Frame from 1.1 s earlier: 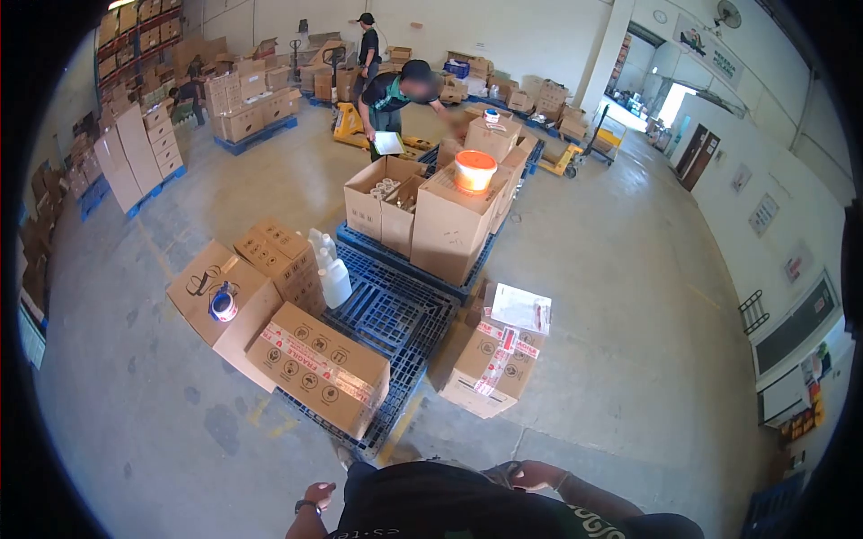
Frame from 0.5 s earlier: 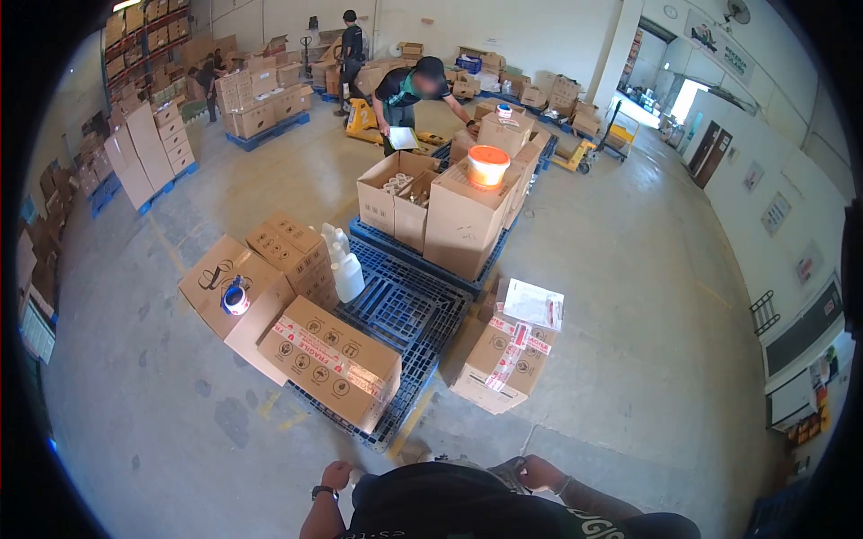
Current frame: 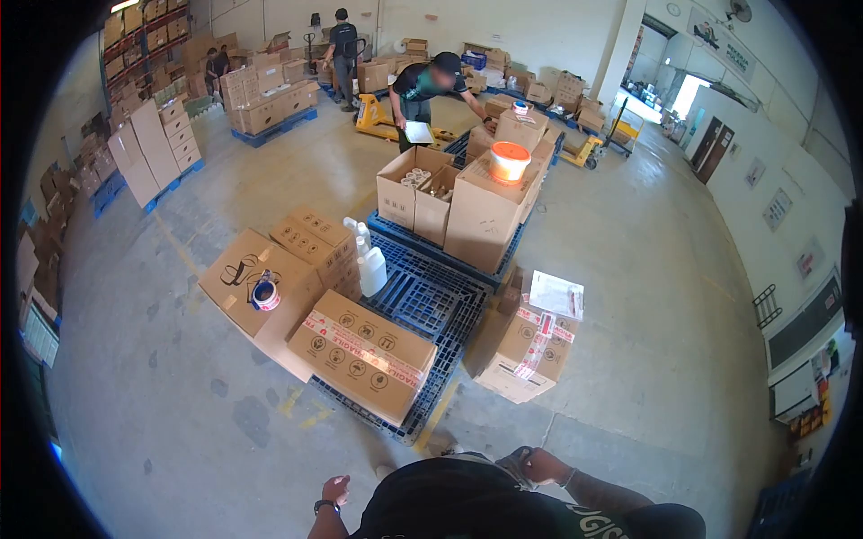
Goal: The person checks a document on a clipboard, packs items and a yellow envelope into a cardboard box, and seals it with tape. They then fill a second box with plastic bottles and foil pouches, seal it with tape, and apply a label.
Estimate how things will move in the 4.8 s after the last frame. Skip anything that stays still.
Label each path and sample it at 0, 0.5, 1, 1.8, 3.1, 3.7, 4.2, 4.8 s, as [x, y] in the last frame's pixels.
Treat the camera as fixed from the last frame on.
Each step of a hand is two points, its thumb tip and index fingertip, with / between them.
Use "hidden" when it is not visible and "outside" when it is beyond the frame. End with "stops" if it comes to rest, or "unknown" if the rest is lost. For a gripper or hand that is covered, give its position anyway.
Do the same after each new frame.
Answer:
red and white sticker label: hidden [489, 490] [331, 427] [303, 439] [307, 497] [321, 511] [330, 514] [333, 511]
yellow label backing paper: hidden hidden hidden hidden [300, 503] [316, 518] [325, 521] [328, 514]
left hand: [347, 476]/[346, 478] [303, 461]/[302, 461] [301, 420]/[329, 418] [294, 439]/[300, 422] [311, 495]/[314, 493] [324, 511]/[331, 509] [333, 509]/[337, 511] [322, 515]/[329, 479]
right hand: [522, 469]/[523, 467] [492, 491]/[501, 487] [350, 459]/[339, 450] [324, 431]/[324, 419] [334, 493]/[347, 508] [351, 512]/[367, 522] [359, 505]/[386, 526] [352, 481]/[393, 499]

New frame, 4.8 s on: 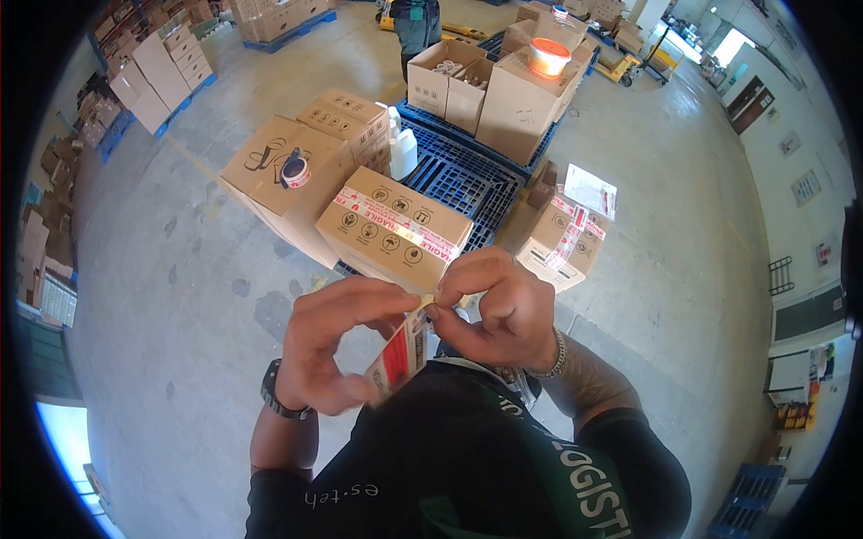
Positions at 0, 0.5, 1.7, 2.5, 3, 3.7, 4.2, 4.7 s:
red and white sticker label: [399, 356] [419, 289] [395, 235] [382, 216] [394, 224] stops
yellow label backing paper: [399, 353] [416, 281] [275, 381] [277, 363] [383, 327] [488, 316] [637, 297] hidden
left hand: [394, 352]/[407, 296] [385, 244]/[389, 235] [267, 360]/[268, 364] [278, 343]/[273, 352] [370, 298]/[366, 305] [471, 301]/[471, 301] [637, 306]/[634, 302] [597, 333]/[587, 337]
right hand: [430, 308]/[490, 320] [436, 251]/[433, 234] [403, 233]/[406, 245] [371, 225]/[381, 204] [428, 265]/[429, 269] [535, 288]/[523, 277] [657, 283]/[649, 278] [721, 246]/[717, 246]

